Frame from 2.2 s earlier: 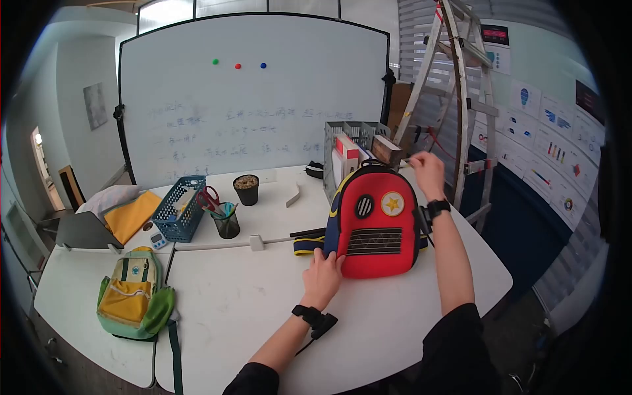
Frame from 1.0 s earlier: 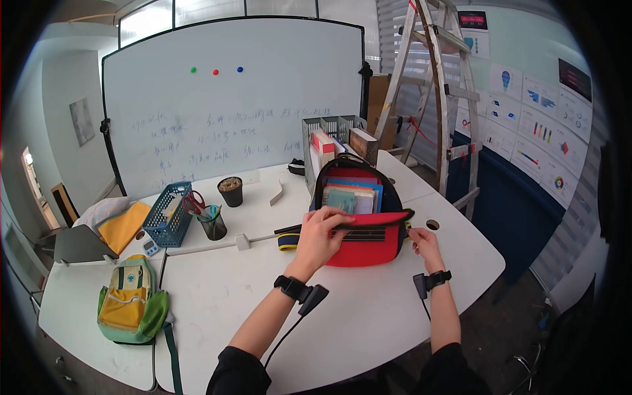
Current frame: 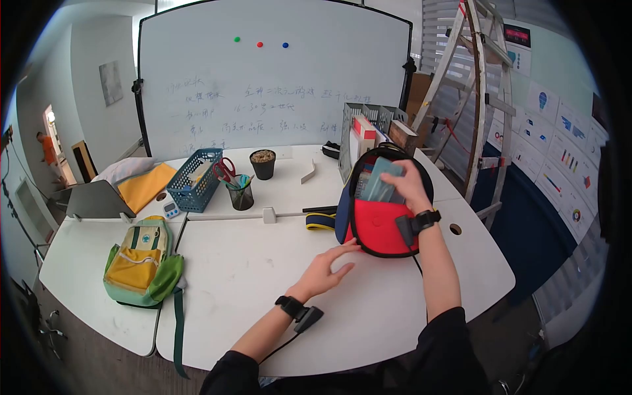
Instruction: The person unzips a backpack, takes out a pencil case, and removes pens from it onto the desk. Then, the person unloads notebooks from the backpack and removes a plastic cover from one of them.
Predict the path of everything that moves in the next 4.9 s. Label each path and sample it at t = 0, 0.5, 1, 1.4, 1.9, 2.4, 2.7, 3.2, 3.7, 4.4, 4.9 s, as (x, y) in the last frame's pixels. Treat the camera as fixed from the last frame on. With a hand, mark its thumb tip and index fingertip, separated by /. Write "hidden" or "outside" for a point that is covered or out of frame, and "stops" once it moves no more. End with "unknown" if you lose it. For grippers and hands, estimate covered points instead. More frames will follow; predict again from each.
teal pencil case: (382, 181) (336, 229) (292, 247) (303, 254) (295, 263) (297, 261) (287, 265) (289, 265) (288, 266) (243, 264) (214, 262)
grey grip pen: hidden hidden hidden hidden hidden hidden hidden hidden hidden (228, 235) (196, 219)
left hand: (354, 267)/(360, 250) (285, 236)/(320, 240) (291, 250)/(292, 249) (295, 252)/(296, 249) (290, 255)/(282, 245) (273, 252)/(277, 248) (262, 249)/(266, 245) (272, 247)/(272, 242) (272, 248)/(271, 243) (221, 250)/(223, 244) (190, 251)/(195, 246)
right hand: (382, 176)/(393, 165) (344, 186)/(338, 185) (302, 247)/(302, 236) (296, 256)/(304, 242) (294, 268)/(299, 244) (308, 258)/(307, 244) (305, 267)/(306, 247) (294, 272)/(301, 262) (290, 271)/(301, 267) (266, 249)/(270, 251) (255, 229)/(257, 227)

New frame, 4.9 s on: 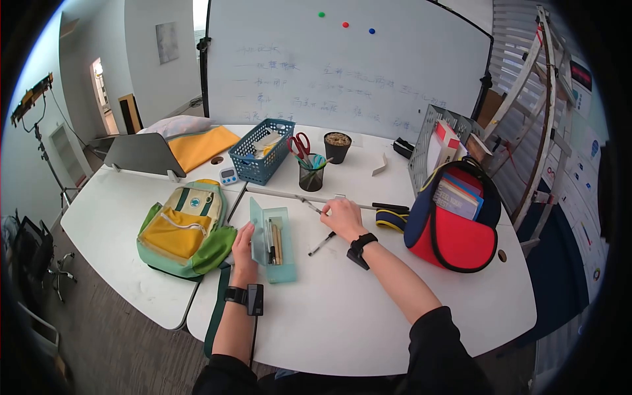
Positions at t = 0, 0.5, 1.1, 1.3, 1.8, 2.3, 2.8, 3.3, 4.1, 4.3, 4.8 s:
teal pencil case: (275, 243) (275, 244) (277, 244) (279, 245) (275, 242) (276, 242) (280, 245) (279, 244) (284, 249) (285, 256) (288, 258)
clear pen with black tip: (322, 244) (320, 247) (325, 224) stops
wooden pencil: (279, 244) (279, 244) (279, 244) (279, 244) (289, 221) (324, 221) stops
tan wooden pen: (275, 242) (275, 242) (275, 242) (275, 242) (275, 242) (275, 242) (284, 247) (315, 219) stops
black and white gel pens: (271, 244) (271, 244) (271, 244) (271, 244) (271, 244) (271, 244) (271, 244) (271, 244) (271, 244) (280, 259) (284, 259)
left hand: (250, 227)/(254, 221) (249, 228)/(255, 221) (252, 226)/(256, 221) (255, 227)/(259, 222) (249, 227)/(252, 224) (251, 227)/(254, 225) (252, 228)/(254, 226) (254, 227)/(256, 226) (263, 229)/(261, 227) (268, 232)/(263, 228) (286, 243)/(277, 226)
right hand: (326, 215)/(327, 213) (330, 234)/(323, 233) (313, 222)/(313, 215) (284, 232)/(283, 217) (297, 202)/(303, 197) (308, 216)/(313, 207) (280, 238)/(286, 225) (327, 204)/(336, 207) (277, 239)/(279, 221) (282, 238)/(285, 224) (279, 241)/(288, 223)

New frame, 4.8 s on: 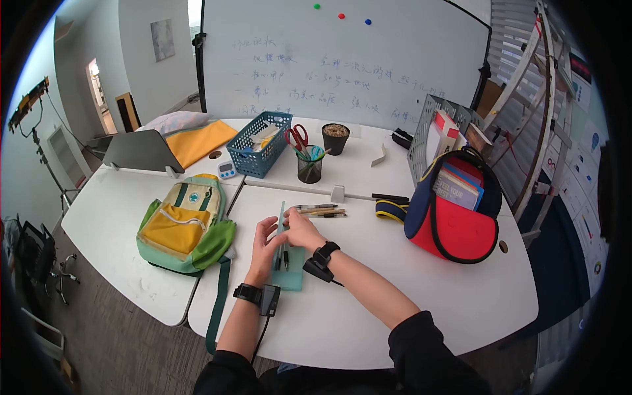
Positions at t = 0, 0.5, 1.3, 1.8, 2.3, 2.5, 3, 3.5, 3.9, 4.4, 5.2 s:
teal pencil case: (287, 251) (285, 249) (255, 237) (261, 237) stops
black and white gel pens: (283, 252) (289, 230) (332, 225) stops
purple spiral notebook: (455, 190) (455, 190) (455, 190) (455, 190) (452, 188) (458, 188) (489, 167) (386, 268) (370, 270) (367, 315) (367, 315)
worn white printed book: hidden hidden hidden hidden hidden hidden (471, 194) (471, 194) (471, 194) (454, 189) (487, 160)
left hand: (285, 235)/(276, 219) (270, 233)/(261, 216) (223, 224)/(221, 217) (232, 231)/(229, 229) (259, 235)/(253, 232) (260, 235)/(254, 232) (290, 245)/(288, 240) (344, 265)/(352, 257) (349, 273)/(344, 248) (350, 277)/(352, 258) (341, 260)/(342, 250)
right hand: (278, 234)/(287, 216) (291, 220)/(293, 210) (335, 207)/(338, 202) (451, 165)/(452, 161) (451, 192)/(457, 177) (458, 191)/(460, 174) (502, 157)/(506, 141) (383, 237)/(377, 219) (423, 177)/(421, 171) (456, 199)/(467, 178) (508, 155)/(521, 141)

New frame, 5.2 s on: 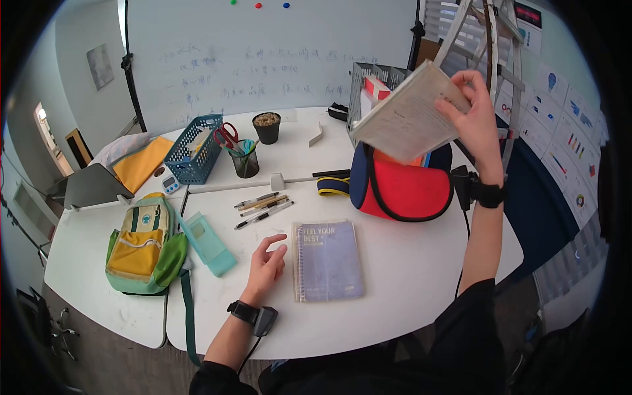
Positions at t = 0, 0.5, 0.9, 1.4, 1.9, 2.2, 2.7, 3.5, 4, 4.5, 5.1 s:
worn white printed book: (412, 113) (337, 250) (334, 254) (334, 254) (334, 254) (335, 254) (335, 254) (311, 241) (308, 227) (311, 239) (351, 222)
orange book: (411, 161) (411, 161) (411, 161) (399, 153) stops
clear plastic book cover: hidden hidden hidden hidden hidden hidden hidden hidden (240, 219) (248, 236) (271, 247)
left hand: (285, 248)/(286, 238) (281, 245)/(288, 238) (284, 246)/(285, 239) (285, 247)/(285, 239) (302, 263)/(297, 245) (359, 282)/(332, 247) (310, 264)/(311, 266) (284, 259)/(293, 249) (245, 251)/(257, 244) (249, 257)/(255, 250) (227, 243)/(245, 234)
right hand: (438, 103)/(451, 85) (335, 219)/(333, 198) (388, 150)/(391, 138) (406, 166)/(417, 145) (408, 161)/(418, 144) (375, 198)/(377, 194) (371, 230)/(373, 223) (344, 246)/(339, 238) (351, 229)/(334, 227) (353, 230)/(338, 225) (360, 227)/(339, 224)

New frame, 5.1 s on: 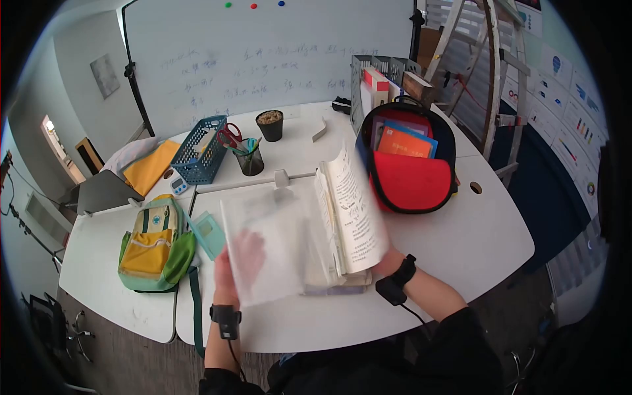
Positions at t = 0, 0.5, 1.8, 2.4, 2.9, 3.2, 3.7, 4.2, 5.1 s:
worn white printed book: (351, 215) (340, 224) (335, 241) (353, 217) (353, 217) (353, 217) (334, 240) (341, 239) (341, 246)
clear plastic book cover: (272, 242) (282, 238) (264, 231) (301, 248) (331, 239) (398, 206) (479, 220) stops
yellowish plastic book cover: hidden hidden hidden hidden hidden (335, 281) (335, 281) (313, 276) (273, 226)
left hand: (230, 239)/(247, 230) (299, 241)/(305, 237) (258, 234)/(256, 219) (328, 245)/(314, 221) (297, 243)/(300, 208) (291, 231)/(300, 212) (305, 258)/(299, 239) (308, 263)/(307, 236) (258, 224)/(253, 208)
right hand: (359, 220)/(338, 218) (355, 227)/(334, 224) (350, 226)/(349, 200) (320, 264)/(319, 235) (370, 215)/(355, 205) (420, 199)/(427, 175) (487, 219)/(497, 207) (346, 242)/(352, 221) (346, 250)/(350, 225)

